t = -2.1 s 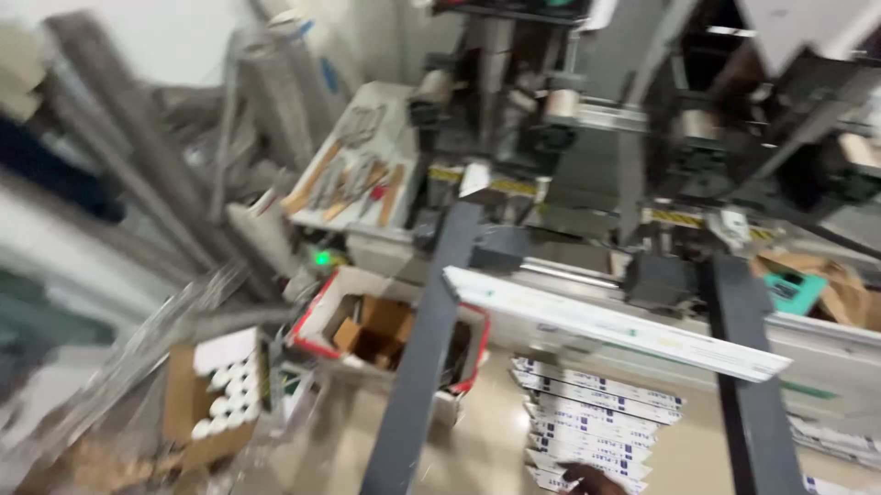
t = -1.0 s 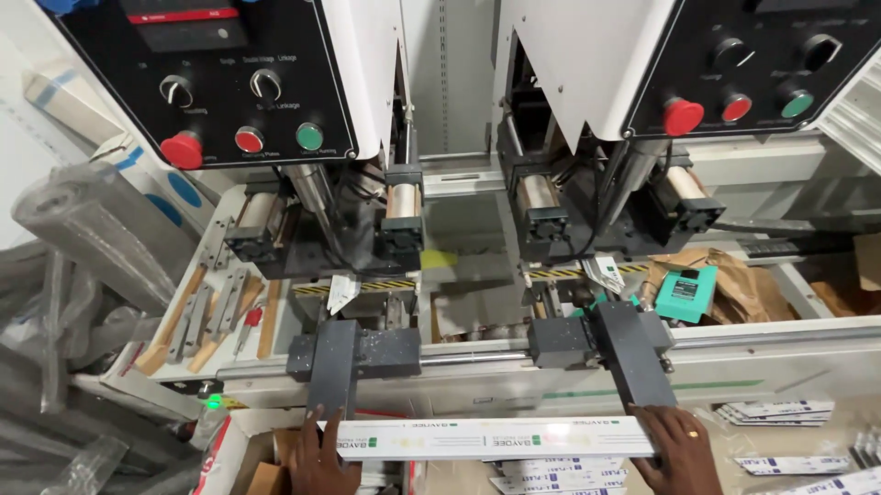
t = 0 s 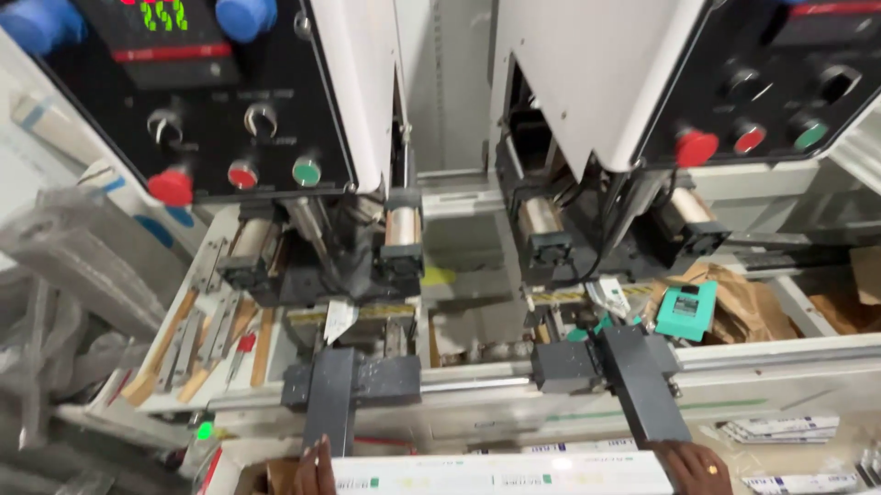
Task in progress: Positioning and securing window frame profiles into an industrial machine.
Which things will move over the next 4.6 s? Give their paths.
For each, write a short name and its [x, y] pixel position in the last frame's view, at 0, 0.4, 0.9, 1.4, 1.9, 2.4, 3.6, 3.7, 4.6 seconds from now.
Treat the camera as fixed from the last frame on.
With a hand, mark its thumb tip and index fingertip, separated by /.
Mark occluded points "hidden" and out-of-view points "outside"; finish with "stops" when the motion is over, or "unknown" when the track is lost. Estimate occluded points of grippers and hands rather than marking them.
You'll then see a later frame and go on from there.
white mitered window frame profile: [498, 474] [490, 459] [487, 392] [482, 378] [482, 376] [479, 372] [497, 356] [490, 366] [488, 384]
right hand: [665, 471]/[660, 442] [641, 480]/[631, 418] [613, 404]/[612, 355] [611, 391]/[647, 350] [610, 395]/[632, 349] [500, 396]/[525, 396] [513, 371]/[486, 336] [513, 373]/[486, 346] [604, 405]/[650, 350]

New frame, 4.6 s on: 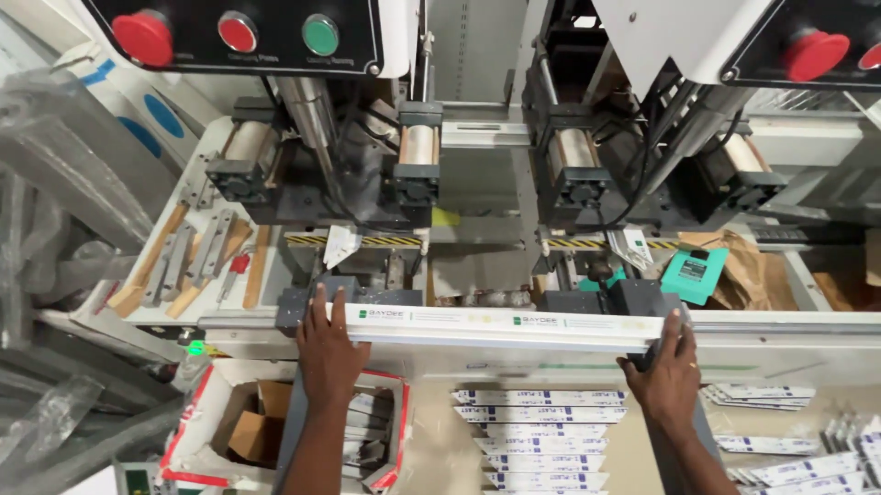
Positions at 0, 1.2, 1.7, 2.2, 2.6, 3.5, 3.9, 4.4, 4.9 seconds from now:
right hand: [619, 361]/[679, 311] [626, 363]/[680, 317] [628, 362]/[682, 315] [626, 361]/[698, 316] [625, 361]/[686, 315] [631, 357]/[661, 308] [630, 355]/[658, 308] [630, 360]/[656, 309] [632, 356]/[664, 309]

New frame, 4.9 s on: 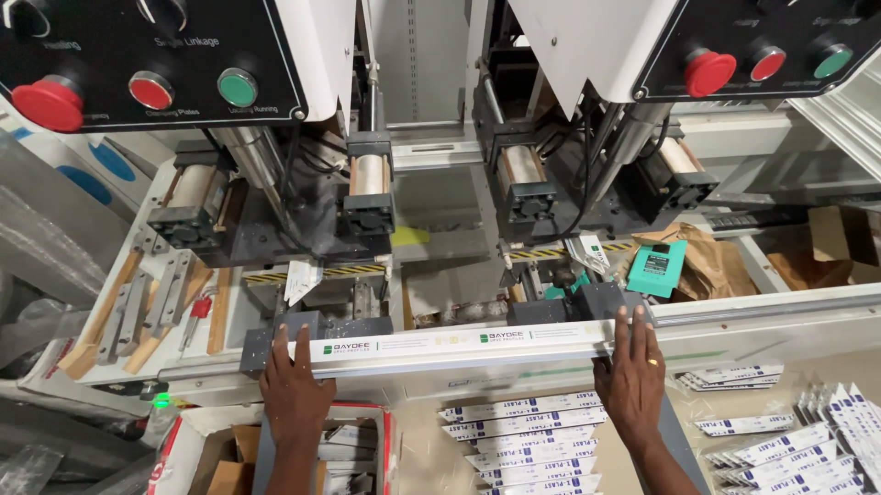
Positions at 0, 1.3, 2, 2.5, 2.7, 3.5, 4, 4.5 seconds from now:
right hand: [599, 360]/[623, 311] [606, 363]/[632, 315] [611, 365]/[641, 312] [602, 367]/[638, 316] [602, 370]/[634, 318] [605, 366]/[633, 317] [606, 365]/[617, 315] [601, 365]/[598, 316]

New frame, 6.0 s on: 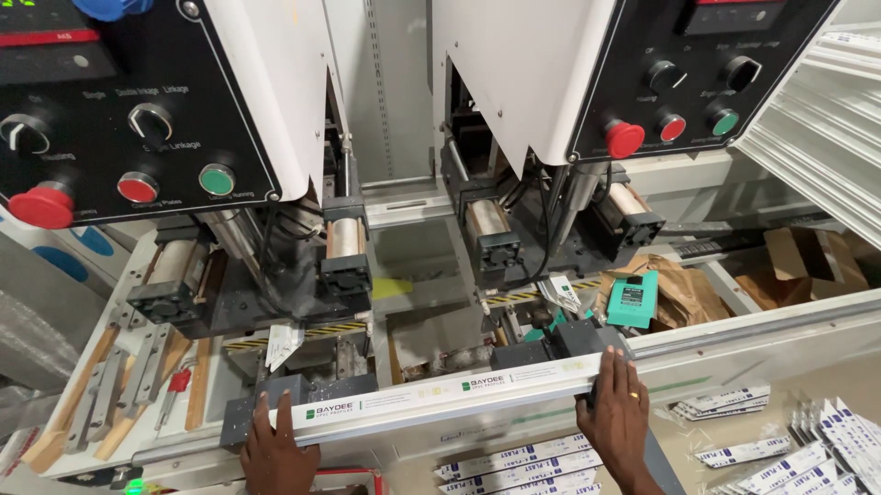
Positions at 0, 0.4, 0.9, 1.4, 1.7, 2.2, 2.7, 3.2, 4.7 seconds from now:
left hand: [313, 444]/[284, 390] [313, 444]/[285, 390] [313, 441]/[285, 389] [313, 444]/[284, 390] [314, 443]/[284, 389] [312, 440]/[286, 388] [309, 442]/[300, 395] [308, 447]/[304, 402] [310, 446]/[302, 402]
right hand: [582, 401]/[611, 350] [581, 399]/[622, 350] [582, 399]/[615, 353] [580, 400]/[620, 350] [580, 400]/[617, 346] [598, 386]/[605, 362] [597, 374]/[602, 363] [592, 368]/[601, 362] [603, 402]/[598, 385]

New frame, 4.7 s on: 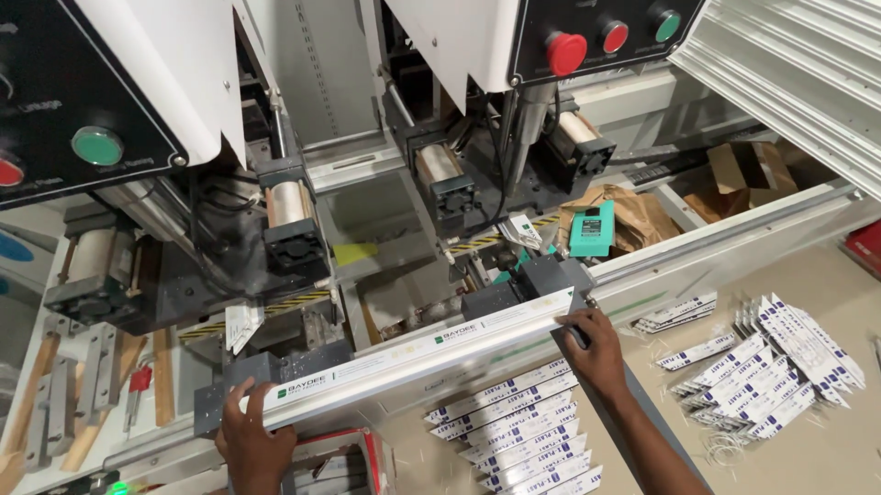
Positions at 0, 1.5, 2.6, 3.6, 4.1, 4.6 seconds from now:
right hand: [568, 333]/[562, 318] [587, 328]/[578, 313] [591, 334]/[579, 321] [587, 335]/[576, 318] [585, 334]/[581, 320] [583, 337]/[572, 320]

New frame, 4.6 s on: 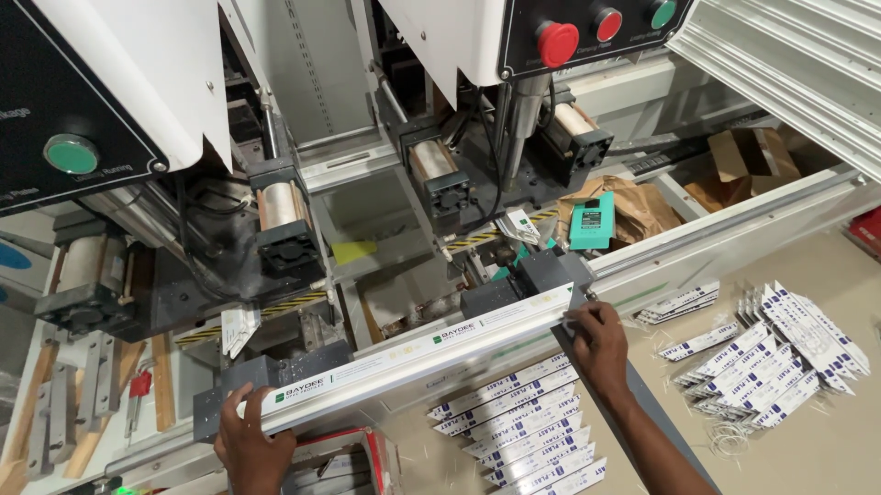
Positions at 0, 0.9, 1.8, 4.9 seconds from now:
white mitered window frame profile: [425, 355] [424, 353] [425, 356] [406, 348]
left hand: [285, 432]/[269, 389] [288, 433]/[268, 389] [284, 435]/[268, 391] [271, 406]/[242, 389]
right hand: [582, 332]/[570, 316] [563, 329]/[562, 316] [592, 322]/[593, 294] [556, 340]/[549, 288]

